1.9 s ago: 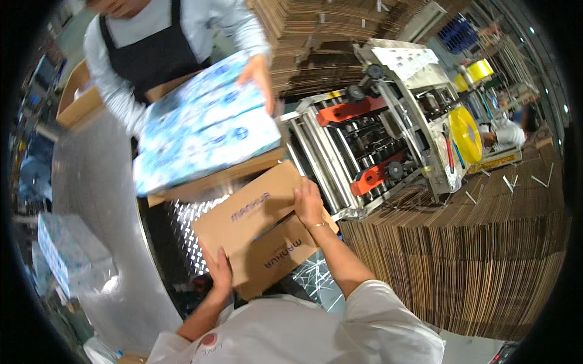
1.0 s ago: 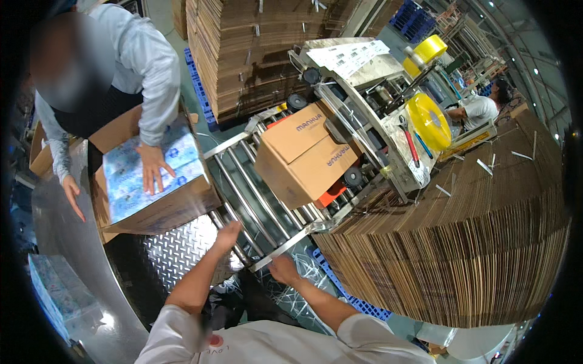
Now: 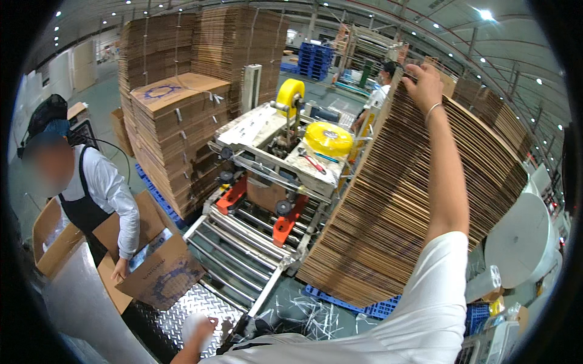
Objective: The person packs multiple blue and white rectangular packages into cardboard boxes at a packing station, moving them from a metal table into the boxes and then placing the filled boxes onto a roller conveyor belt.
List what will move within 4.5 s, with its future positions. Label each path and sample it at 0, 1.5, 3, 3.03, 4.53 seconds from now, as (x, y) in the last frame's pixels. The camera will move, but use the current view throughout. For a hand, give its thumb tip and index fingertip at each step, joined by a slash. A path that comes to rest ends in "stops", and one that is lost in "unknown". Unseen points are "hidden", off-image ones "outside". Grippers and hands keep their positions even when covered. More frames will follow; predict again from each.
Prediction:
brown MANHUA cardboard box: hidden (135, 240) (205, 305) (201, 306) (211, 292)
left hand: (216, 322)/(216, 323) (128, 285)/(94, 273) outside/(215, 345) outside/(212, 338) (162, 310)/(165, 302)
right hand: (408, 78)/(410, 66) (234, 56)/(249, 76) (233, 303)/(224, 280) (218, 295)/(212, 278) (221, 310)/(221, 307)

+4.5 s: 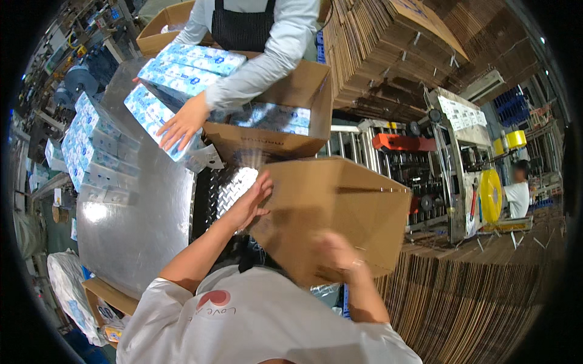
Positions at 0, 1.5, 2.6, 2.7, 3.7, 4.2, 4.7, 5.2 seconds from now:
brown MANHUA cardboard box: (328, 218) (256, 212) stops
bunch of three blue floral tissue packs: (93, 144) (72, 167) (106, 200) (103, 185) (289, 218) (233, 214) stops
blue floral tissue pack: hidden (60, 152) (60, 152) (60, 152) (60, 152) (60, 152) (91, 141) (129, 145)
left hand: (260, 187)/(264, 176) (75, 178)/(73, 184) (107, 233)/(112, 216) (108, 235)/(113, 213) (262, 213)/(271, 198) (184, 229)/(183, 217) (164, 316)/(169, 317) (129, 337)/(128, 331)
right hand: (322, 243)/(318, 235) (147, 160)/(148, 150) (142, 158)/(144, 156) (157, 150)/(154, 141) (308, 232)/(302, 206) (182, 204)/(180, 195) (115, 137)/(110, 107) (137, 114)/(142, 113)

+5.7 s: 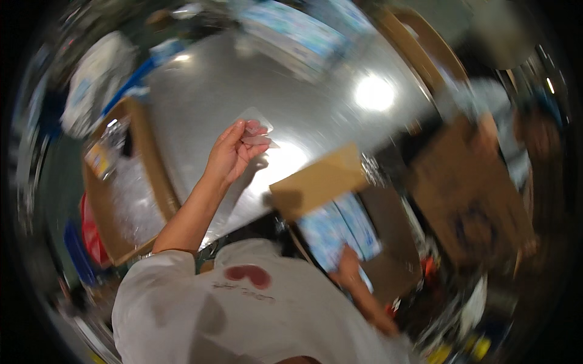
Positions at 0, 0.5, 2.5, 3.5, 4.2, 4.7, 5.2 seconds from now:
brown MANHUA cardboard box: (351, 232) (351, 232) (351, 232) (378, 235) (376, 240) (423, 283) (436, 311)
blue floral tissue pack: (326, 241) (321, 247) (337, 230) (337, 230) hidden hidden hidden
small clear plastic hook: (257, 129) (322, 144) hidden hidden hidden hidden hidden
pair of blue floral tissue packs: (305, 32) (305, 32) (260, 80) (380, 231) hidden hidden hidden
left hand: (238, 126)/(253, 130) (328, 147)/(328, 145) (182, 43)/(177, 35) (349, 148)/(343, 137) (355, 201)/(363, 176) (384, 253)/(381, 236) (400, 263)/(399, 257)
right hand: (332, 270)/(343, 244) (324, 226)/(332, 212) (310, 105)/(321, 96) (409, 279)/(411, 284) (363, 264)/(379, 264) (407, 269)/(420, 269) (389, 278)/(401, 278)

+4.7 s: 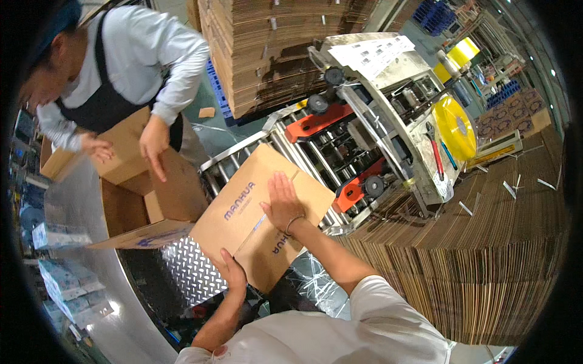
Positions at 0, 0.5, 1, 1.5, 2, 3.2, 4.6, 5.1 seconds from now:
brown MANHUA cardboard box: (262, 217) (343, 174) (343, 174) (343, 174) (343, 174) hidden hidden hidden
brown MANHUA cardboard box: hidden hidden hidden hidden hidden hidden (173, 316) (186, 306)
left hand: (222, 250)/(204, 246) (265, 198)/(263, 190) (211, 291)/(207, 288) (226, 267)/(226, 264) (201, 297)/(199, 294) (190, 257)/(192, 258) (117, 303)/(95, 295) (126, 334)/(111, 298)
right hand: (263, 203)/(272, 178) (272, 230)/(277, 211) (388, 277)/(388, 275) unknown

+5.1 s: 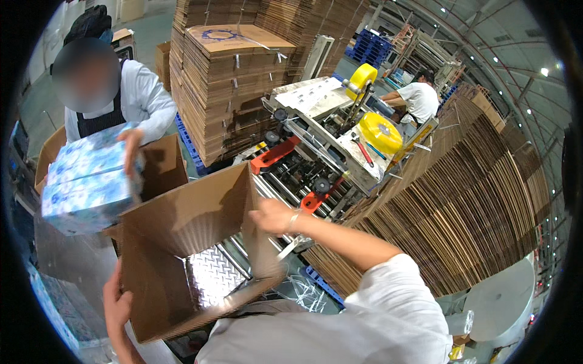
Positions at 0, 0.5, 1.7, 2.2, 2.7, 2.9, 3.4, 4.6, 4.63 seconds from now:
brown MANHUA cardboard box: (196, 255) (213, 255) (229, 230) (203, 259) (183, 279) (190, 277) (186, 266) (193, 261) (193, 260)
left hand: (133, 293)/(126, 254) (196, 288)/(179, 243) (149, 263)/(165, 257) (166, 281)/(144, 264) (132, 303)/(131, 301) (133, 332)/(127, 332) (183, 360)/outside (173, 353)/(158, 359) (173, 353)/(157, 359)
right hand: (248, 222)/(260, 214) (184, 189)/(190, 180) (233, 272)/(240, 271) (273, 233)/(270, 227) (220, 251)/(221, 249) (225, 246)/(223, 244) (223, 238)/(217, 233) (215, 214)/(214, 214) (214, 213)/(214, 213)

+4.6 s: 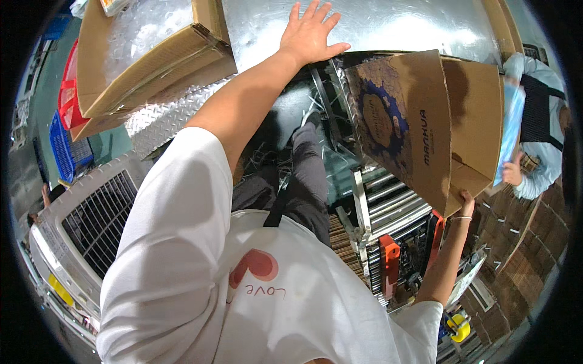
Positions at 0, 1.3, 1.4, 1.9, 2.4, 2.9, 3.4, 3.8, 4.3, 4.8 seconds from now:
brown MANHUA cardboard box: (419, 132) (420, 136) (418, 134) (430, 135) (424, 112) (432, 91) (422, 47) (433, 56) (442, 72) (445, 70)
left hand: (348, 45)/(339, 12) (346, 39)/(336, 12) (346, 39)/(336, 12) (340, 40)/(333, 11) (337, 44)/(330, 21) (343, 41)/(334, 16) (350, 52)/(341, 25) (343, 48)/(338, 23) unknown
right hand: (462, 192)/(459, 187) (464, 198)/(461, 193) (463, 198)/(459, 192) (457, 205)/(455, 197) (425, 145)/(434, 132) (395, 82)/(403, 60) (379, 44)/(390, 24) (391, 43)/(403, 23) (418, 57)/(433, 39) (460, 99)/(481, 89)

